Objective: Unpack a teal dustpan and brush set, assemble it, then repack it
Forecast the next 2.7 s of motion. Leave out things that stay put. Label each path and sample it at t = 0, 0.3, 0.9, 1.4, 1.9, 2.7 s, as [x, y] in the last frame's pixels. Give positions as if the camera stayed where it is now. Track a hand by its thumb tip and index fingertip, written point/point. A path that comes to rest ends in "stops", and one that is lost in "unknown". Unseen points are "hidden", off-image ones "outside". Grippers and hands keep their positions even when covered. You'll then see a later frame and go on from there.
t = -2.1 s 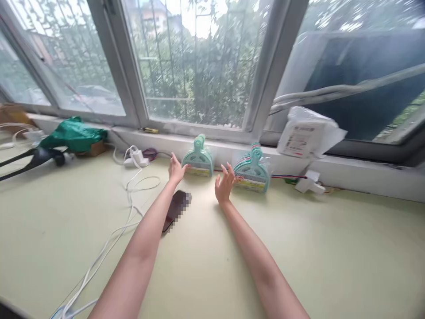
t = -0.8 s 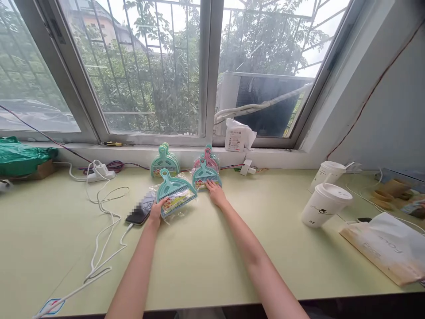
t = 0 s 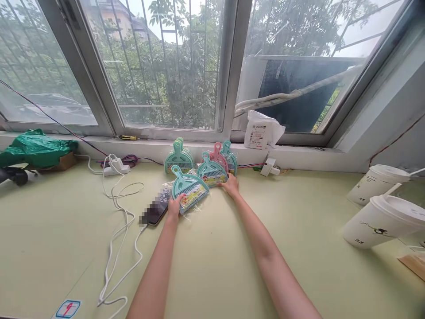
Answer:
stack of packaged teal and pink dustpan sets: [215, 167] [219, 163] [226, 163] [224, 160] stops
right hand: [219, 183]/[227, 174] [222, 177]/[231, 173] [231, 175]/[241, 170] [227, 171]/[240, 166] [231, 166]/[243, 164] [224, 167]/[227, 158]

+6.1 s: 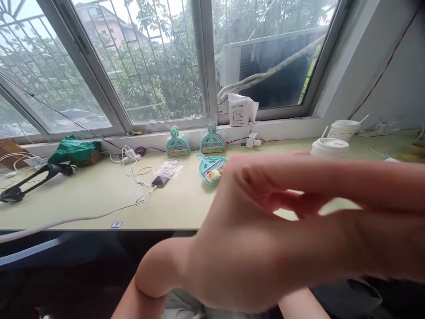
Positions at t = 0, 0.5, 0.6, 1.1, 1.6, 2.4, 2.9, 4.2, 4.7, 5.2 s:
teal dustpan: hidden [213, 169] [212, 169] [208, 167] [199, 166] [209, 174] [204, 176] [205, 176] stops
teal hand brush with blue bristles: hidden [212, 168] [211, 167] [206, 165] [198, 166] [217, 180] [233, 177] [235, 175] [234, 177] [238, 180]
colorful paper label card: hidden [215, 174] [215, 173] [211, 171] [259, 171] [265, 176] stops

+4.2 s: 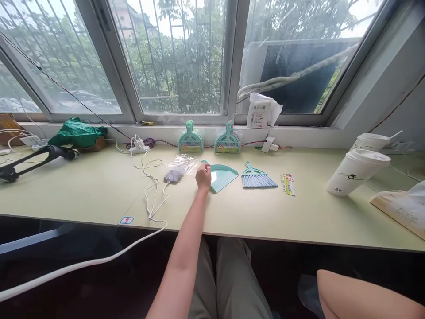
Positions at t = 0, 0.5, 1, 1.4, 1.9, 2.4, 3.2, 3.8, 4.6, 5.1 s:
teal dustpan: [221, 176] [219, 178] [221, 179] [225, 179] [237, 180] [240, 180] [243, 183] [238, 181] [208, 161] [213, 164]
teal hand brush with blue bristles: [256, 178] [253, 181] [255, 184] [255, 185] [237, 180] [240, 182] [244, 185] [238, 183] [209, 161] [214, 165]
colorful paper label card: [288, 184] [288, 184] [288, 184] [288, 184] [288, 184] [288, 184] [288, 184] [288, 184] [239, 175] [229, 184]
left hand: [206, 167]/[210, 167] [202, 172]/[204, 171] [205, 175]/[206, 176] [209, 175]/[209, 177] [222, 178]/[226, 174] [227, 178]/[234, 177] [227, 183]/[230, 184] [224, 173]/[224, 163] [204, 165]/[203, 163] [209, 167]/[208, 165]

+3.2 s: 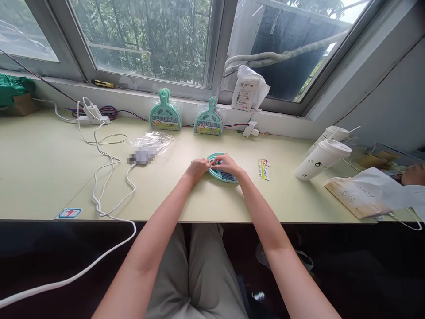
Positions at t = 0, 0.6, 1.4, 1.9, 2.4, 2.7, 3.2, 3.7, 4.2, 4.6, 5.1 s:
teal dustpan: [222, 168] [218, 166] [185, 142] [191, 146] [199, 149] [201, 149] [204, 150] [213, 152] [212, 156] [212, 153] [211, 147]
teal hand brush with blue bristles: [223, 170] [218, 168] [187, 142] [192, 147] [200, 150] [200, 149] [204, 148] [212, 151] [211, 156] [211, 153] [211, 146]
colorful paper label card: [264, 169] [264, 169] [220, 160] [208, 169] [226, 147] [209, 154] [211, 155] [219, 155] [220, 157] [220, 155] [217, 151]
clear plastic bag: [152, 144] [152, 144] [152, 144] [152, 144] [152, 144] [152, 144] [152, 144] [176, 146] [173, 151] [176, 148] [180, 130]
left hand: [205, 167]/[209, 169] [203, 157]/[203, 145] [181, 147]/[179, 144] [186, 149]/[186, 147] [196, 150]/[192, 146] [201, 155]/[196, 145] [206, 157]/[200, 146] [191, 154]/[192, 148] [181, 157]/[184, 157] [178, 153]/[181, 147] [182, 142]/[157, 137]
right hand: [211, 168]/[212, 167] [210, 161]/[212, 159] [225, 156]/[216, 154] [207, 163]/[207, 161] [225, 145]/[225, 140] [201, 156]/[205, 146] [206, 157]/[207, 153] [216, 158]/[219, 154] [218, 161]/[219, 155] [216, 158]/[219, 152] [212, 154]/[217, 151]

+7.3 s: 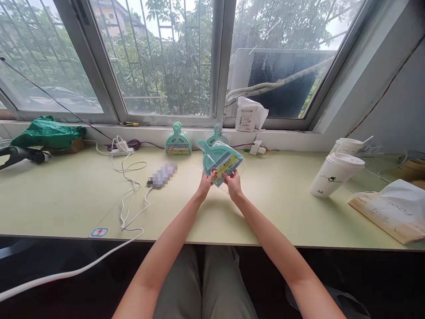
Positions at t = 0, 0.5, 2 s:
teal dustpan: [222, 162] [220, 163] [215, 174]
teal hand brush with blue bristles: [221, 161] [219, 161] [214, 172]
colorful paper label card: [226, 167] [226, 169] [218, 177]
clear plastic bag: [223, 161] [222, 165] [216, 178]
left hand: [218, 171]/[215, 166] [214, 171]/[212, 169] [210, 183]/[210, 177]

